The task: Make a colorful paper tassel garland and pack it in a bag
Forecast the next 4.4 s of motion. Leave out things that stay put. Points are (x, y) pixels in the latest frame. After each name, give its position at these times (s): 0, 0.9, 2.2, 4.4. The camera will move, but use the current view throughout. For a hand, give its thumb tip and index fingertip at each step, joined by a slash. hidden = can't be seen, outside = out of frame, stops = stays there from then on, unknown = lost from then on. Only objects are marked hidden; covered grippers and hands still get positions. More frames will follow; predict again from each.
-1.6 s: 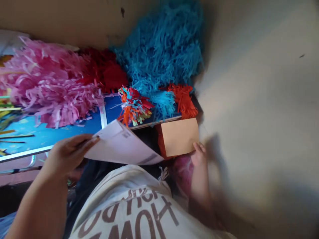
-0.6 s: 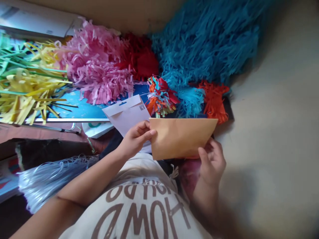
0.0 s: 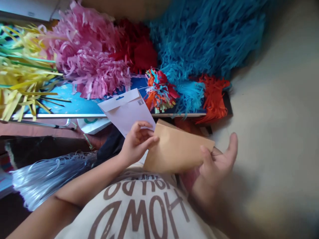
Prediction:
white printed packaging bag: (129, 116) (129, 116) (129, 116) (135, 124)
tan paper sheet: (177, 149) (174, 151) (161, 162) hidden
left hand: (157, 138)/(153, 132) (158, 139)/(156, 140) (161, 144)/(157, 148) (117, 126)/(105, 122)

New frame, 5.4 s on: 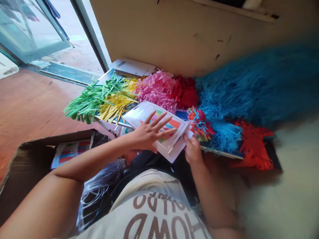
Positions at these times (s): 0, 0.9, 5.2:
white printed packaging bag: (159, 129) (162, 122) (171, 158)
left hand: (158, 150)/(175, 129) (168, 140)/(173, 118) (154, 154)/(158, 151)
right hand: (183, 133)/(180, 128) (189, 120)/(195, 110) unknown

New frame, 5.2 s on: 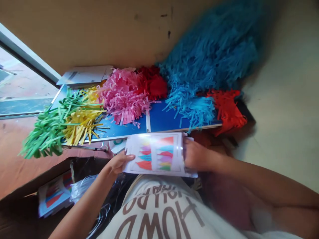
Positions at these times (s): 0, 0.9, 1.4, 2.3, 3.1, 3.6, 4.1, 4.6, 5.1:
white printed packaging bag: (157, 154) (168, 127) (162, 139) (164, 142) (168, 143) (167, 144) (167, 145) (165, 143) (163, 141)
left hand: (136, 158)/(142, 153) (147, 151)/(149, 140) (157, 136)/(156, 133) (156, 137)/(152, 124) (160, 141)/(158, 125) (160, 142)/(158, 126) (161, 145)/(159, 128) (152, 132)/(154, 121) unknown

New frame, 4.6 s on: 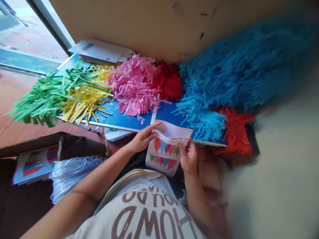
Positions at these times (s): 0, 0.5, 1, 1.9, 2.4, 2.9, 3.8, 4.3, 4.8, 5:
right hand: (179, 144)/(185, 136) (173, 144)/(184, 131) (178, 141)/(189, 133) (182, 137)/(179, 134) (179, 135)/(180, 124) (180, 135)/(179, 132) (174, 135)/(172, 132) (176, 128)/(172, 129) (175, 127)/(171, 129) (173, 131)/(171, 130)

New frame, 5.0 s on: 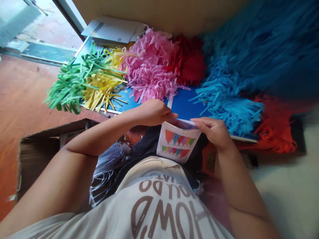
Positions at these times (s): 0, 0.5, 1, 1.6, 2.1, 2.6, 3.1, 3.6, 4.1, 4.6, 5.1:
white printed packaging bag: (178, 141) (178, 142) (171, 142) (166, 143) (170, 144) (175, 144) (178, 144) stops
left hand: (174, 117)/(170, 120) (173, 126)/(174, 123) (173, 125)/(172, 119) (162, 123)/(166, 122) (166, 132)/(166, 124) (170, 137)/(175, 129) (179, 136)/(181, 129) (177, 121)/(183, 117) (181, 120)/(182, 119) (179, 123)/(180, 123) (185, 123)/(181, 124)
right hand: (194, 121)/(190, 119) (198, 129)/(193, 125) (181, 127)/(170, 118) (180, 127)/(173, 124) (185, 143)/(181, 128) (186, 141)/(185, 132) (189, 136)/(185, 130) (193, 122)/(185, 120) (194, 126)/(185, 123) (192, 128)/(190, 124) (195, 119)/(189, 122)

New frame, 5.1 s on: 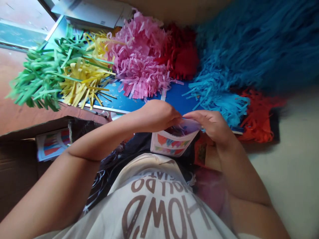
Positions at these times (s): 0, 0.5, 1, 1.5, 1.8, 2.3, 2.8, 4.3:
left hand: (179, 119)/(175, 120) (182, 115)/(172, 118) (177, 114)/(175, 116) (159, 118)/(156, 114) (159, 123)/(156, 121) (160, 122)/(158, 114) (164, 122)/(173, 115) (170, 130)/(170, 123)
right hand: (189, 115)/(183, 118) (193, 121)/(188, 115) (191, 120)/(189, 118) (182, 138)/(200, 124) (182, 137)/(196, 129) (187, 134)/(199, 122) (186, 133)/(190, 120) (186, 132)/(178, 127)

